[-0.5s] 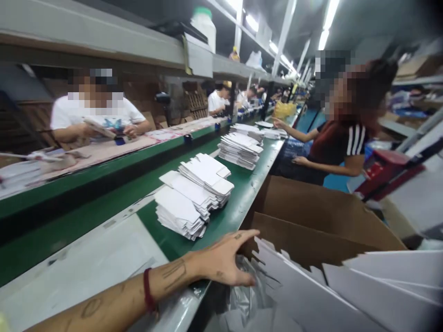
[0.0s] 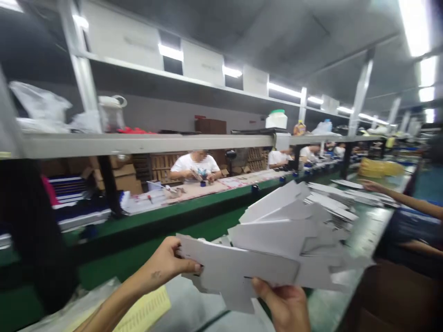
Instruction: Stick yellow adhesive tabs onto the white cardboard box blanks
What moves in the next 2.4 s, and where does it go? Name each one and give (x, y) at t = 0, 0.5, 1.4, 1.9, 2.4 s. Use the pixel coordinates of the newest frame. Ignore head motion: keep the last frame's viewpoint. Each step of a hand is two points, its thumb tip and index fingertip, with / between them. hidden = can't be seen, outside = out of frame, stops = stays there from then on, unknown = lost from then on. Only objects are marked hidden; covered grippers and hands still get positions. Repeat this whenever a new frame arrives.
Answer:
stack of white cardboard box blanks: (277, 249) (201, 229) (191, 270) (192, 276) (192, 281)
left hand: (203, 269)/(201, 256) (120, 311)/(139, 230) (187, 250)/(180, 223) (188, 284)/(189, 263) (191, 282)/(193, 266)
right hand: (256, 277)/(252, 265) (200, 247)/(201, 246) (202, 269)/(206, 241) (198, 275)/(206, 248) (201, 291)/(200, 253)

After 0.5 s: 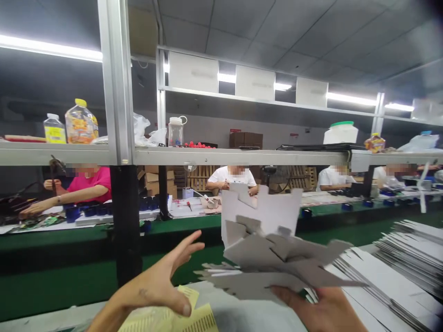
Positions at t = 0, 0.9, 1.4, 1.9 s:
stack of white cardboard box blanks: (270, 254) (257, 300) (255, 308) (259, 315)
left hand: (194, 320)/(200, 237) (263, 276)/(241, 239) (257, 317)/(247, 288) (263, 318)/(257, 296)
right hand: (274, 276)/(272, 275) (265, 302)/(265, 267) (263, 310)/(269, 278) outside/(263, 282)

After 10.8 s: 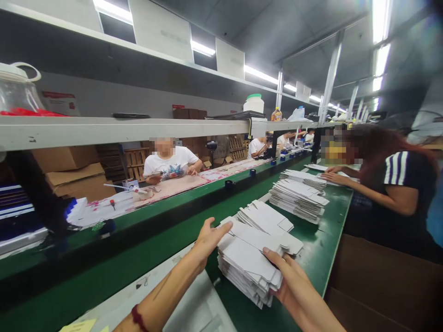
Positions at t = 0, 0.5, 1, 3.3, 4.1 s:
stack of white cardboard box blanks: (249, 251) (251, 253) (253, 251) outside outside
left hand: (231, 222)/(216, 219) (241, 235)/(222, 222) (243, 235)/(228, 214) outside outside
right hand: (264, 247)/(264, 239) (283, 275)/(276, 272) (280, 282)/(273, 276) outside/(141, 330) outside

